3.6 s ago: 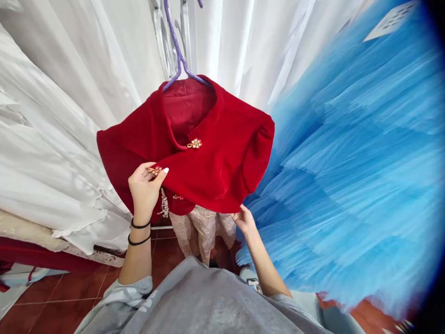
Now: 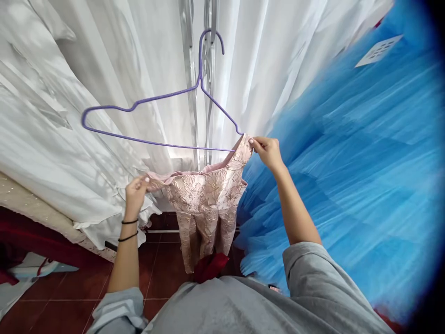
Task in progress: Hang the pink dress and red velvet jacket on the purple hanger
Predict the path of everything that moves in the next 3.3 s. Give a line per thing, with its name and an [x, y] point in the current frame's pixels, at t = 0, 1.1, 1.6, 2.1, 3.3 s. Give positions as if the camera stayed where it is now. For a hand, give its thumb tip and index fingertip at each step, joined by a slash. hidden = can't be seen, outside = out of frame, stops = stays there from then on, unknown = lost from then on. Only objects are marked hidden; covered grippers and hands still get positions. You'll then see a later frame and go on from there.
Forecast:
pink brocade dress: [206, 199] hidden [194, 228] [191, 212] [215, 188]

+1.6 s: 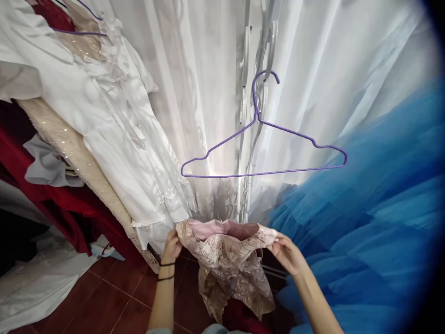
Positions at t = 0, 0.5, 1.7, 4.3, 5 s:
red velvet jacket: [242, 317] [242, 317] [242, 317] [247, 290] [266, 254]
pink brocade dress: [228, 260] [230, 244] [259, 221] [246, 218] [246, 218]
left hand: [184, 236]/[183, 229] [191, 166]/[189, 154] [201, 162]/[202, 158] [242, 297]/[239, 283] [235, 232]/[231, 226]

